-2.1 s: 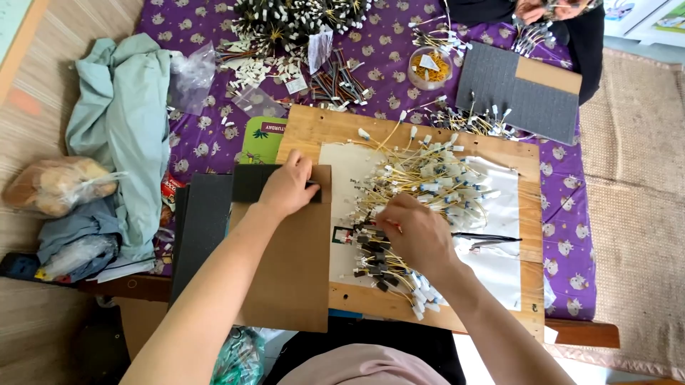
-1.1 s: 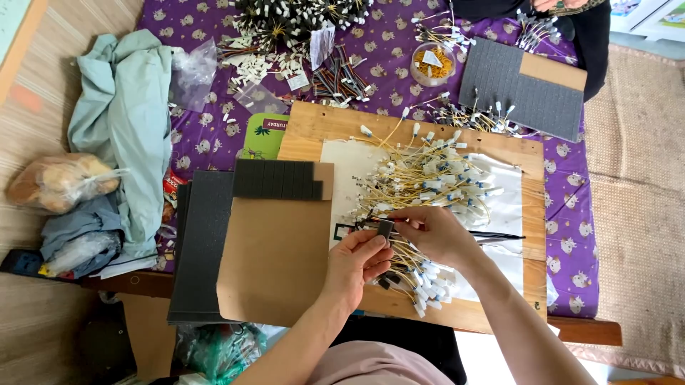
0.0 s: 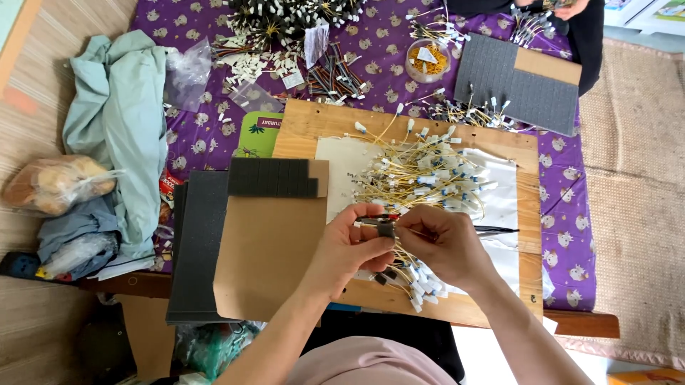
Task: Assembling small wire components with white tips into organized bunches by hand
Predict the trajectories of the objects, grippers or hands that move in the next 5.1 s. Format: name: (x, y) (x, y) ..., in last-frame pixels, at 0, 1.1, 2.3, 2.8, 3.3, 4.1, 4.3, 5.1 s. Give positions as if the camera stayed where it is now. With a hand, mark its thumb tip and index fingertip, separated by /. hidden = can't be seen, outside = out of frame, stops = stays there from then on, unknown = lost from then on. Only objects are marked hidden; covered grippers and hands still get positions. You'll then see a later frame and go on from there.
bunch of yellow wires with white tips: hidden hidden (419, 161) (444, 145) (443, 167) (455, 164) (451, 165) (424, 200)
left hand: (394, 245)/(382, 213) (384, 242)/(386, 231) (306, 178)/(307, 162) (412, 175)/(413, 170) (379, 177)/(374, 175) (362, 174)/(359, 178) (408, 143)/(406, 126) (425, 171)/(447, 159)
right hand: (400, 234)/(397, 234) (415, 221)/(405, 217) (417, 161)/(412, 166) (462, 134)/(451, 119) (452, 153)/(445, 150) (483, 135)/(467, 142) (481, 135)/(467, 139) (410, 204)/(404, 224)

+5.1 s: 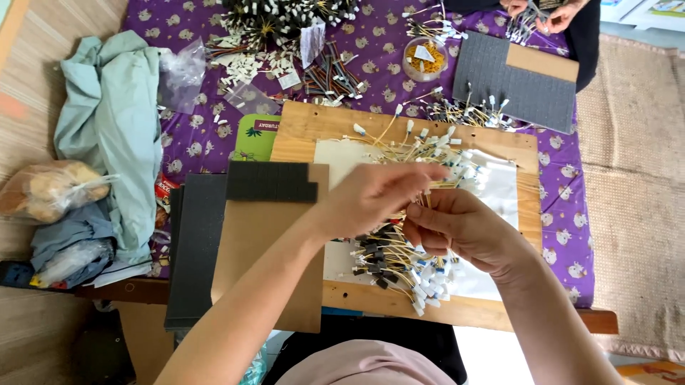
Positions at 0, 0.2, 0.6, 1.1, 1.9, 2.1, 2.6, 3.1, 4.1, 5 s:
bunch of yellow wires with white tips: (426, 209) (430, 207) (437, 211) (475, 184) (410, 219) (410, 218) (408, 216) (406, 216) (409, 214) (425, 222)
small black foam square: hidden hidden hidden hidden hidden hidden hidden (295, 183) (379, 229) (381, 222)
left hand: (427, 181)/(449, 167) (429, 206)/(444, 180) (405, 200)/(398, 192) (374, 154)/(361, 169) (358, 208)/(347, 236) (304, 176)/(313, 155) (302, 190)/(304, 168) (303, 196)/(291, 178) (379, 238)/(374, 236) (356, 210)/(390, 221)
right hand: (412, 211)/(406, 232) (416, 219)/(413, 229) (417, 214)/(419, 217) (448, 181)/(427, 160) (390, 228)/(390, 227) (391, 226)/(400, 239) (387, 226)/(382, 214) (391, 228)/(384, 219) (399, 226)/(397, 226) (400, 238)/(403, 240)

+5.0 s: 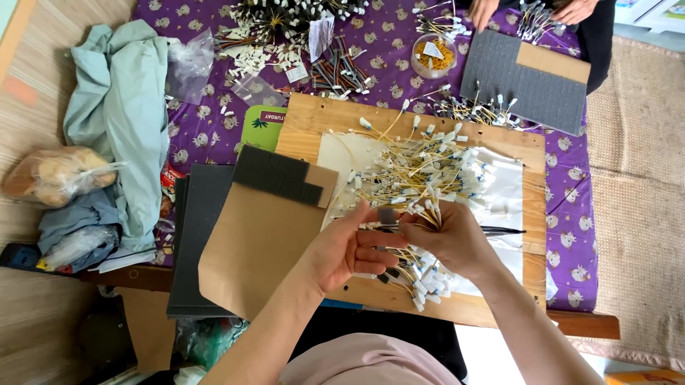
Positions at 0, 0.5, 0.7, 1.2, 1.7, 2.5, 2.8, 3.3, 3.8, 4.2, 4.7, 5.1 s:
brown backing sheet with black foam strips: (265, 235) (265, 235) (265, 235) (265, 235) (265, 235) (270, 238) (269, 237) (258, 213) stops
bunch of yellow wires with white tips: (430, 217) (428, 234) (425, 229) (428, 263) (450, 245) (407, 205) (408, 202) (393, 202) (391, 206) (412, 205) stops
small black foam square: (386, 216) (384, 227) (386, 230) (382, 236) hidden hidden hidden hidden hidden hidden hidden hidden
small black foam square: hidden hidden hidden hidden (305, 171) (299, 172) (299, 174) (360, 145) (360, 170) (366, 220) (384, 223) (386, 225)
yellow wire with white tips: (398, 222) (395, 232) (396, 230) (407, 249) hidden hidden hidden hidden hidden hidden hidden hidden
left hand: (362, 203)/(395, 215) (368, 214)/(379, 207) (376, 231)/(376, 193) (388, 247)/(388, 232) (353, 222)/(358, 217) (302, 181)/(300, 168) (302, 181)/(295, 173) (380, 203)/(357, 159) (363, 210)/(353, 182) (362, 228)/(346, 216) (382, 232)/(376, 230) (387, 216)/(380, 222)
right hand: (404, 232)/(407, 235) (404, 244)/(401, 239) (408, 239)/(408, 243) (415, 229)/(396, 240) (433, 217)/(425, 217) (388, 212)/(388, 212) (386, 208)/(388, 211) (388, 211)/(386, 215) (377, 213)/(381, 205) (393, 222)/(394, 212) (392, 221)/(390, 212) (393, 223)/(388, 214)

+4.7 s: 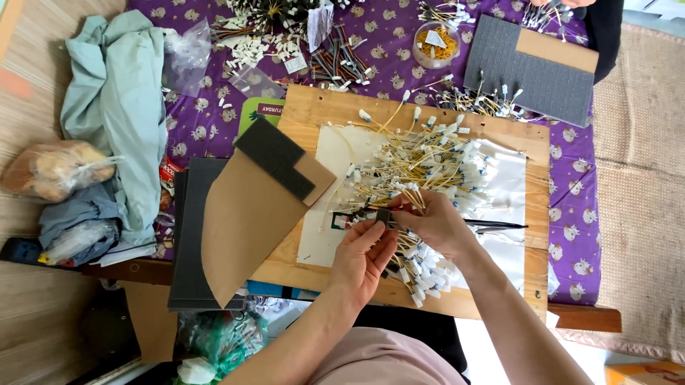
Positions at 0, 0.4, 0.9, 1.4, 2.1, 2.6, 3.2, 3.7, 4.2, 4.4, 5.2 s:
brown backing sheet with black foam strips: (258, 207) (258, 207) (258, 207) (258, 207) (258, 207) (258, 207) (258, 207) (258, 208) (270, 246) (269, 244) (267, 238)
bunch of yellow wires with white tips: (414, 200) (413, 200) (430, 204) (438, 213) (431, 210) (468, 232) (403, 193) (405, 201) stops
small black foam square: hidden hidden hidden hidden hidden hidden hidden hidden (293, 178) (290, 179) (384, 219)
yellow wire with white tips: hidden hidden (392, 216) (395, 219) (395, 225) (405, 226) hidden hidden hidden hidden hidden
left hand: (381, 225)/(376, 224) (387, 209)/(380, 215) (354, 190)/(394, 208) (381, 214)/(384, 199) (396, 237)/(385, 184) (377, 230)/(384, 222) (364, 199)/(366, 199) (289, 166)/(304, 152) (293, 188)/(301, 172) (289, 195)/(290, 185) (382, 232)/(376, 226)
right hand: (392, 214)/(389, 205) (393, 217)/(388, 207) (403, 224)/(404, 221) (403, 226)/(404, 220) (403, 229)/(402, 228) (456, 196)/(436, 197) (375, 208)/(380, 203) (388, 216)/(392, 211) (391, 212)/(390, 212) (390, 216)/(392, 214) (395, 217)/(397, 218)

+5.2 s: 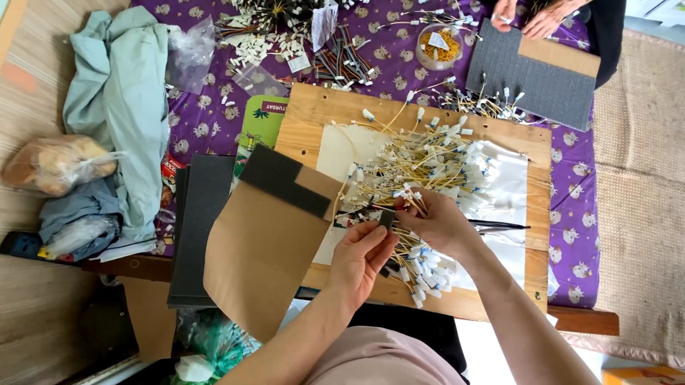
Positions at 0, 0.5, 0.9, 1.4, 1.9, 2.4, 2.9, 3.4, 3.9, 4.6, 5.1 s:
bunch of yellow wires with white tips: (413, 203) (413, 203) (425, 199) (431, 216) (423, 220) (438, 246) (414, 215) (392, 208) (401, 197) (410, 204) (412, 204)
yellow wire with white tips: hidden hidden hidden (394, 219) (395, 229) (412, 235) hidden hidden hidden hidden hidden
left hand: (384, 231)/(379, 225) (385, 215)/(380, 218) (376, 208)/(399, 230) (394, 227)/(383, 197) (386, 243)/(384, 188) (391, 233)/(397, 226) (415, 215)/(412, 189) (387, 204)/(379, 204) (352, 200)/(352, 205) (292, 185)/(301, 171) (293, 186)/(281, 176)
right hand: (398, 216)/(400, 217) (396, 216)/(396, 215) (404, 208)/(403, 205) (404, 226)/(403, 223) (403, 231)/(401, 235) (431, 207)/(412, 208) (404, 225)/(397, 231) (379, 218)/(378, 227) (380, 204)/(384, 201) (389, 212)/(399, 213) (393, 213)/(400, 214)

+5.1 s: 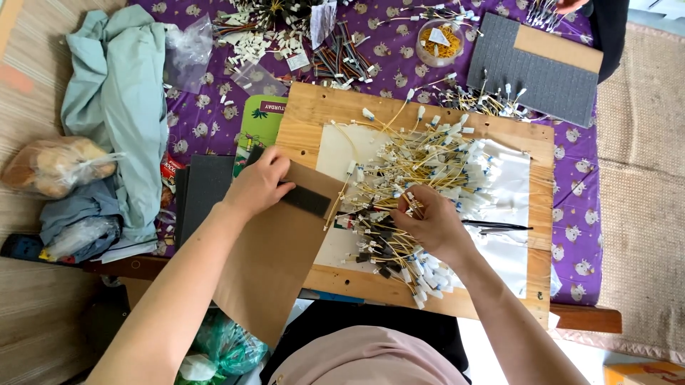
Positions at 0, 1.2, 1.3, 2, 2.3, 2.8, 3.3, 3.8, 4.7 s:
brown backing sheet with black foam strips: (274, 244) (264, 231) (264, 231) (264, 231) (264, 231) (264, 231) (264, 231) (264, 231) (268, 236)
bunch of yellow wires with white tips: (412, 205) (413, 204) (413, 204) (424, 205) (429, 212) (421, 213) (450, 217) (391, 214) (408, 208)
small black foam square: (280, 174) (388, 218) (387, 219) (390, 220) (393, 213) (391, 226) hidden hidden hidden
yellow wire with white tips: hidden hidden hidden (395, 216) (401, 216) (397, 227) (402, 233) hidden hidden
left hand: (292, 187)/(279, 178) (388, 210)/(380, 219) (389, 209)/(381, 219) (393, 232)/(390, 205) (365, 199)/(380, 188) (399, 239)/(380, 177) (383, 236)/(387, 230) (380, 209)/(381, 202) (286, 171)/(287, 162)
right hand: (393, 214)/(400, 215) (398, 216)/(395, 208) (398, 217)/(396, 207) (404, 220)/(409, 224) (408, 224)/(417, 231) (404, 228)/(408, 234) (437, 199)/(422, 204) (387, 221)/(395, 237) (391, 212)/(397, 207)

